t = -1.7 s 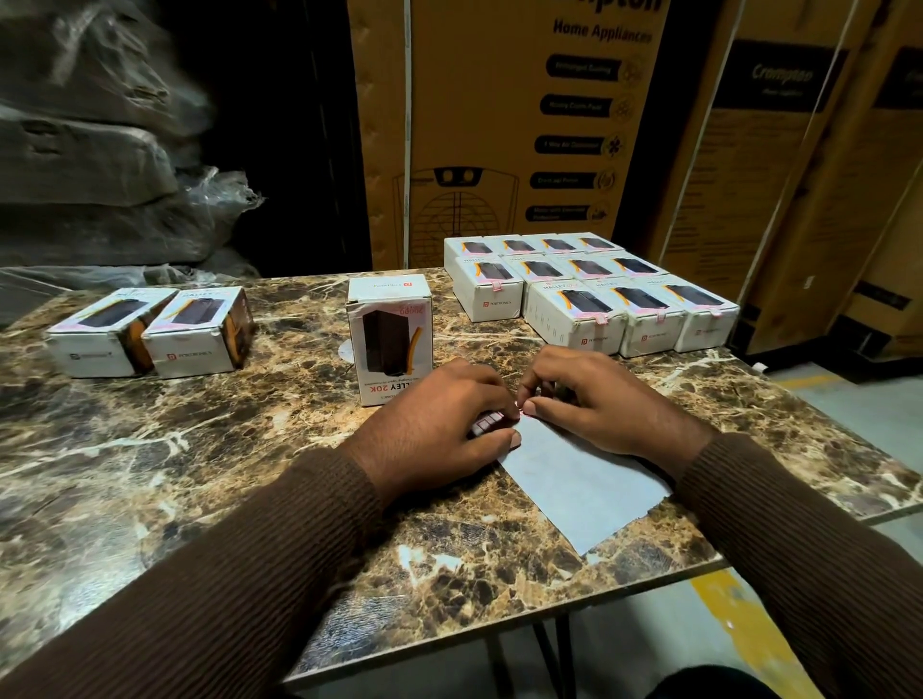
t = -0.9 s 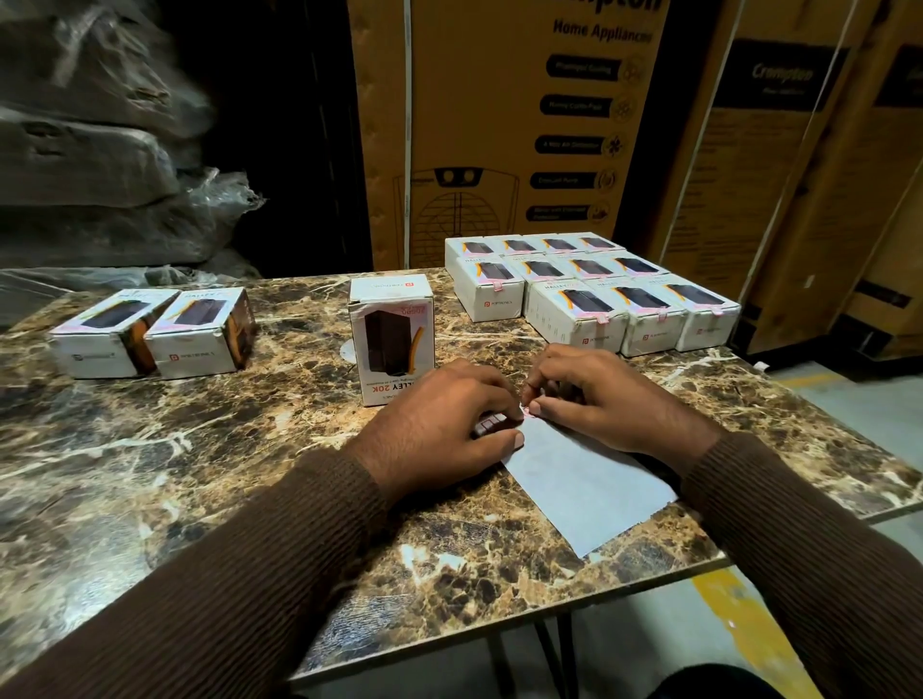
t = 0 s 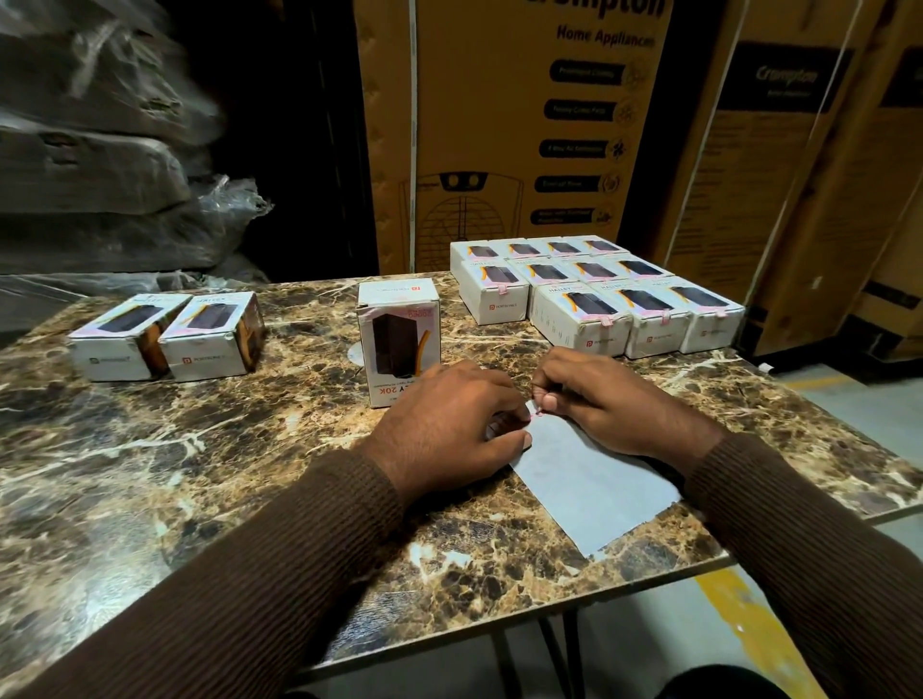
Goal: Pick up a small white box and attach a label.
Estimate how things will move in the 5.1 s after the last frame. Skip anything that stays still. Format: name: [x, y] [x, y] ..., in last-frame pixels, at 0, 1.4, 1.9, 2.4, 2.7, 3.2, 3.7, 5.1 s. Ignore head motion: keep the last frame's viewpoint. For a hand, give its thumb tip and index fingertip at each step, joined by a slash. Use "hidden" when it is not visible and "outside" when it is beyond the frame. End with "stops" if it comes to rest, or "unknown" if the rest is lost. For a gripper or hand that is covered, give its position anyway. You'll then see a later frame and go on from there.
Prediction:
small red and white label: [532, 406] [405, 287] [394, 297] [391, 305] [390, 303] [391, 302] [389, 301] [385, 307]
left hand: [537, 428]/[532, 411] [378, 318]/[382, 289] [390, 312]/[385, 295] [396, 310]/[381, 300] [394, 310]/[382, 297] [395, 307]/[384, 296] [391, 305]/[380, 298] [379, 315]/[362, 281]
right hand: [539, 397]/[545, 404] [420, 290]/[420, 296] [403, 293]/[410, 292] [406, 294]/[409, 297] [402, 298]/[406, 295] [404, 297]/[409, 297] [400, 295]/[404, 292] [404, 307]/[399, 262]

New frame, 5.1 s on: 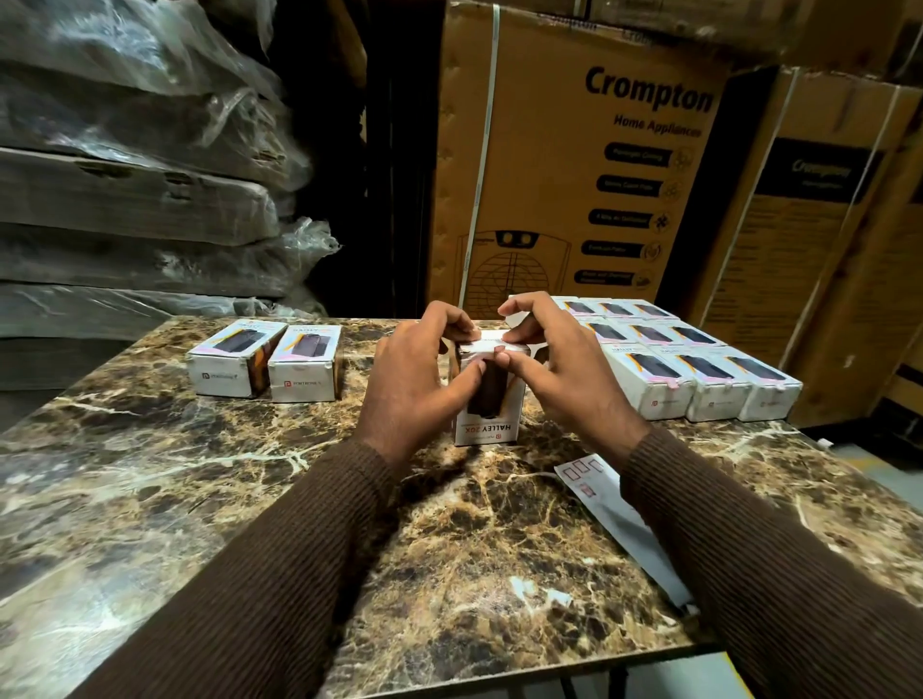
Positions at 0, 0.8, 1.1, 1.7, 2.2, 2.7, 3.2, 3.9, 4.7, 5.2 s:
small white power bank box: [489, 389] [488, 389] [487, 387] [487, 389] [482, 384] [501, 381] [492, 426] [468, 422] [471, 446] [525, 378]
left hand: [485, 361]/[471, 329] [480, 365]/[469, 335] [481, 367]/[471, 336] [483, 368]/[473, 336] [465, 355]/[448, 336] [467, 362]/[464, 354] [447, 379]/[437, 403] [451, 365]/[474, 373] [432, 422]/[427, 407] [501, 375]/[488, 359]
right hand: [500, 355]/[503, 316] [492, 347]/[493, 306] [496, 354]/[495, 288] [504, 352]/[497, 282] [510, 348]/[519, 336] [530, 357]/[521, 341] [519, 379]/[509, 379] [490, 434]/[483, 415] [523, 420]/[531, 420] [563, 384]/[561, 362]

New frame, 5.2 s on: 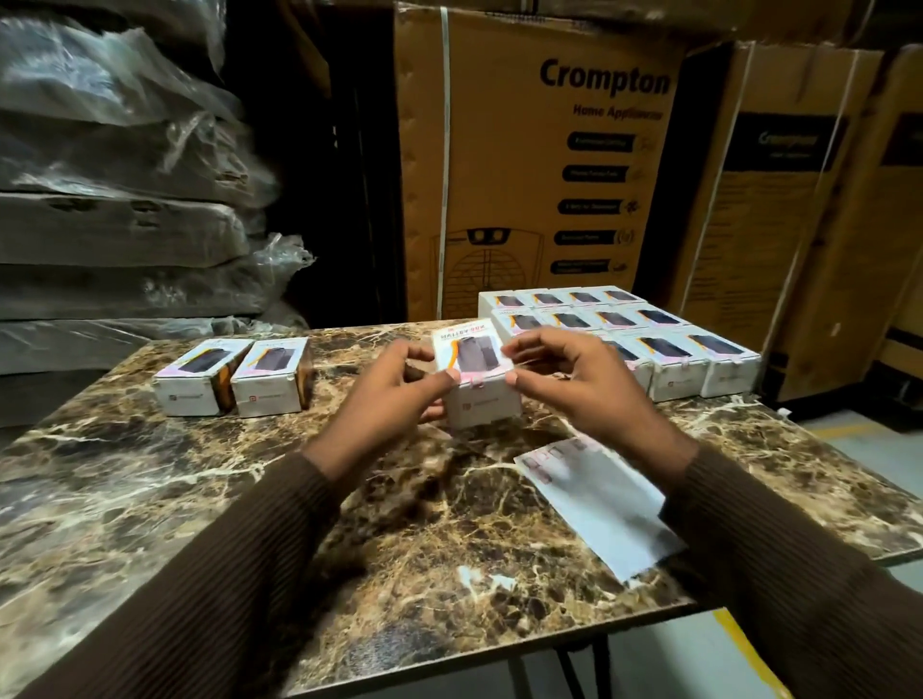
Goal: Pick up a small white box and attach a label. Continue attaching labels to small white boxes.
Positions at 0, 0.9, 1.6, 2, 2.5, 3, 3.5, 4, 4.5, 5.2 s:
small white power bank box: [475, 373] [559, 368] stops
small white power bank box: [273, 376] [273, 376] [273, 376] [273, 376] [273, 376] [274, 374] [293, 379] [435, 437] [446, 458] [434, 418]
left hand: [450, 373]/[439, 358] [550, 375]/[531, 355] [552, 380]/[528, 360] [519, 384]/[507, 379] [209, 401]/[215, 404] [243, 377]/[233, 360] [249, 375]/[252, 370] [407, 454]/[405, 448] [398, 436]/[398, 421] [399, 459]/[417, 412]
right hand: [509, 376]/[506, 355] [586, 362]/[578, 358] [582, 363]/[573, 360] [562, 368]/[550, 368] [271, 412]/[275, 418] [297, 357]/[296, 356] [314, 362]/[308, 362] [475, 436]/[465, 432] [481, 419]/[472, 411] [456, 442]/[452, 402]

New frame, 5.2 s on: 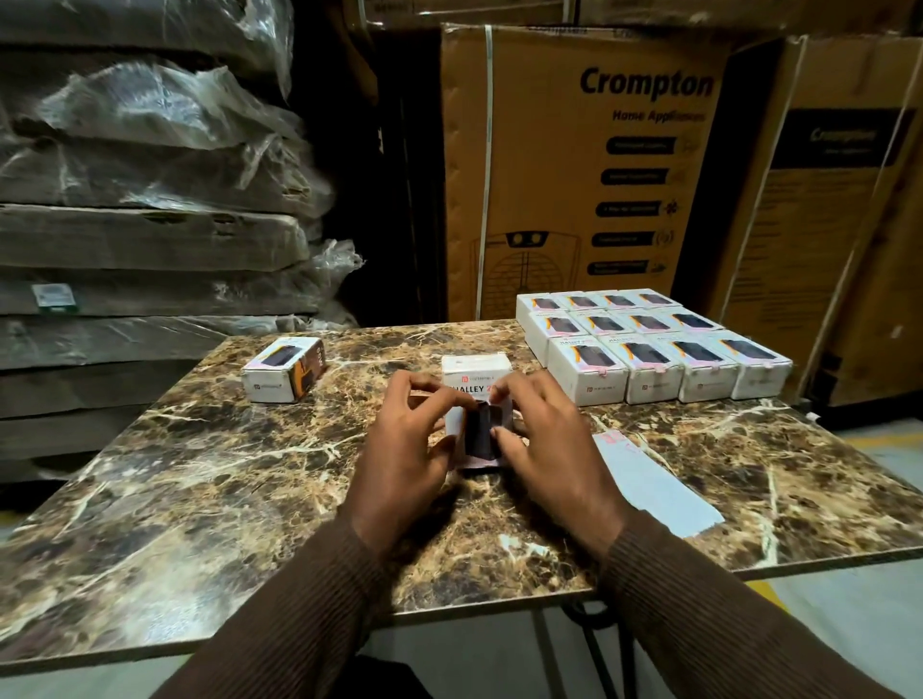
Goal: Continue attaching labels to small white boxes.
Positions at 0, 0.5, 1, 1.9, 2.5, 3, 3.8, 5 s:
small white power bank box: [477, 411] [474, 416] [486, 422] [480, 414] [475, 397] [469, 391] [462, 389] [462, 389]
left hand: [449, 444]/[465, 405] [444, 420]/[446, 405] [500, 378]/[489, 368] [496, 397]/[474, 380] [449, 368]/[452, 350] [446, 367]/[444, 347] [590, 411]/[603, 405] [599, 446]/[617, 443]
right hand: [498, 432]/[495, 397] [530, 386]/[528, 377] [493, 361]/[484, 362] [505, 355]/[486, 351] [503, 363]/[496, 356] [503, 362]/[496, 347] [653, 431]/[641, 429] [637, 440]/[630, 444]

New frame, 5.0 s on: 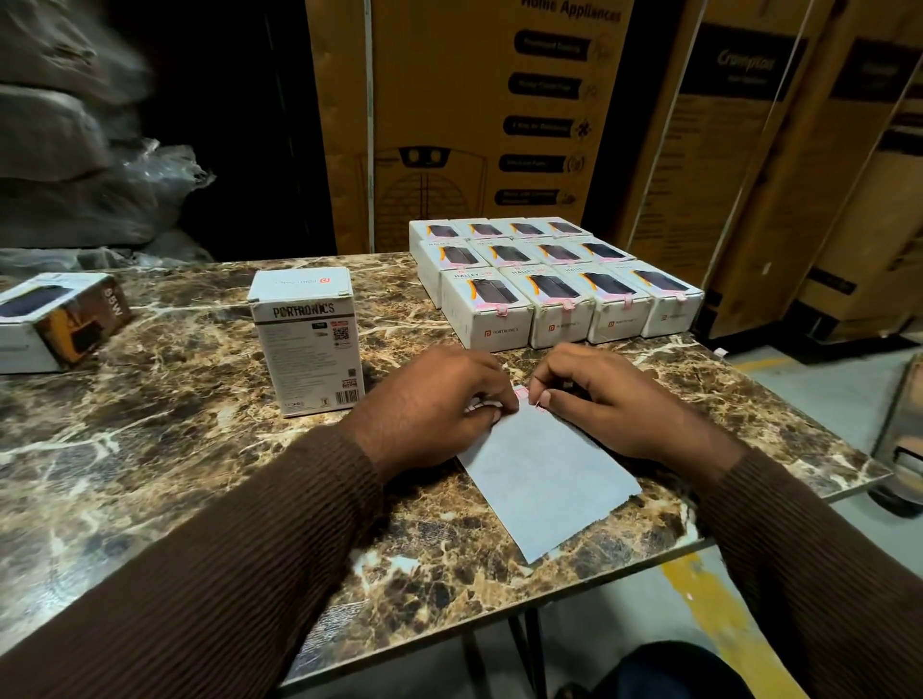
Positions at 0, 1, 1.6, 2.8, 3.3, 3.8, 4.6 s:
small red and white label: [522, 393] [554, 396] [535, 383] [298, 299] stops
left hand: [496, 404]/[517, 399] [503, 400]/[522, 396] [464, 351]/[495, 340] [283, 307]/[281, 286] stops
right hand: [541, 393]/[534, 398] [563, 377]/[556, 390] [543, 382]/[544, 377] [309, 294]/[299, 292] [317, 288]/[309, 288] [305, 291]/[296, 285] [310, 292]/[303, 283]

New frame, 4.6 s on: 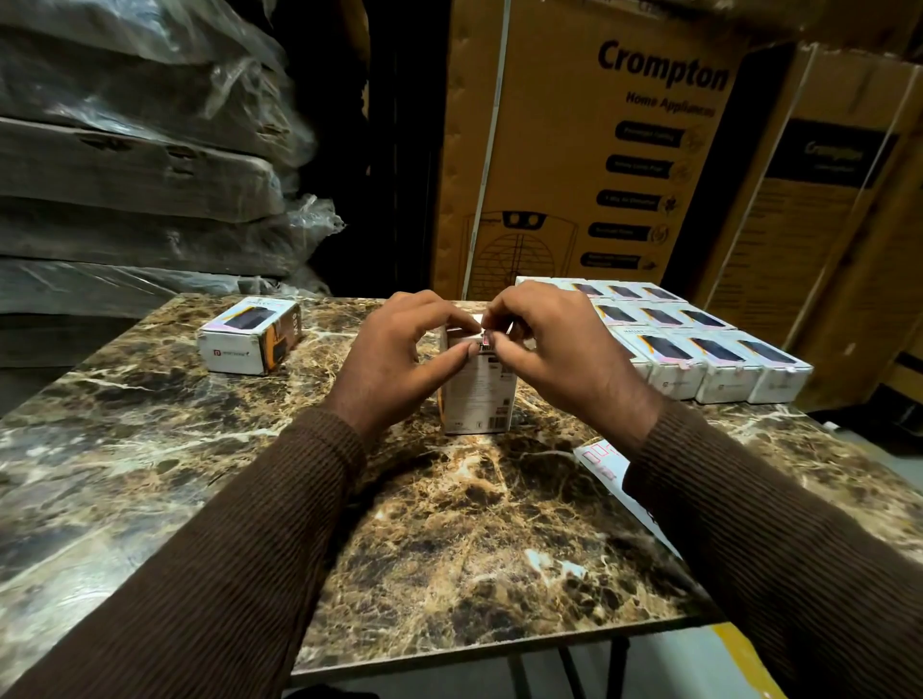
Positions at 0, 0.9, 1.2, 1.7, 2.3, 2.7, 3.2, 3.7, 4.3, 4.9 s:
small white power bank box: [477, 378] [478, 377] [479, 376] [478, 377] [478, 377] [477, 376] [480, 376] [481, 373] [475, 367] [507, 413]
small red and white label: [483, 336] [484, 339] [489, 336] [484, 336] [481, 336] [486, 336] [489, 338] [543, 344] stops
left hand: [472, 343]/[470, 326] [473, 348]/[451, 297] [473, 347]/[451, 298] [476, 347]/[451, 295] [477, 347]/[454, 297] [474, 348]/[454, 298] [471, 350]/[460, 311] [466, 354]/[461, 324] [457, 403]/[451, 391] [493, 404]/[489, 388]
right hand: [493, 334]/[489, 326] [500, 339]/[501, 333] [495, 332]/[494, 327] [493, 339]/[492, 322] [483, 336]/[489, 337] [492, 340]/[489, 331] [496, 340]/[493, 332] [524, 346]/[519, 333] [517, 377]/[519, 365] [537, 399]/[529, 385]

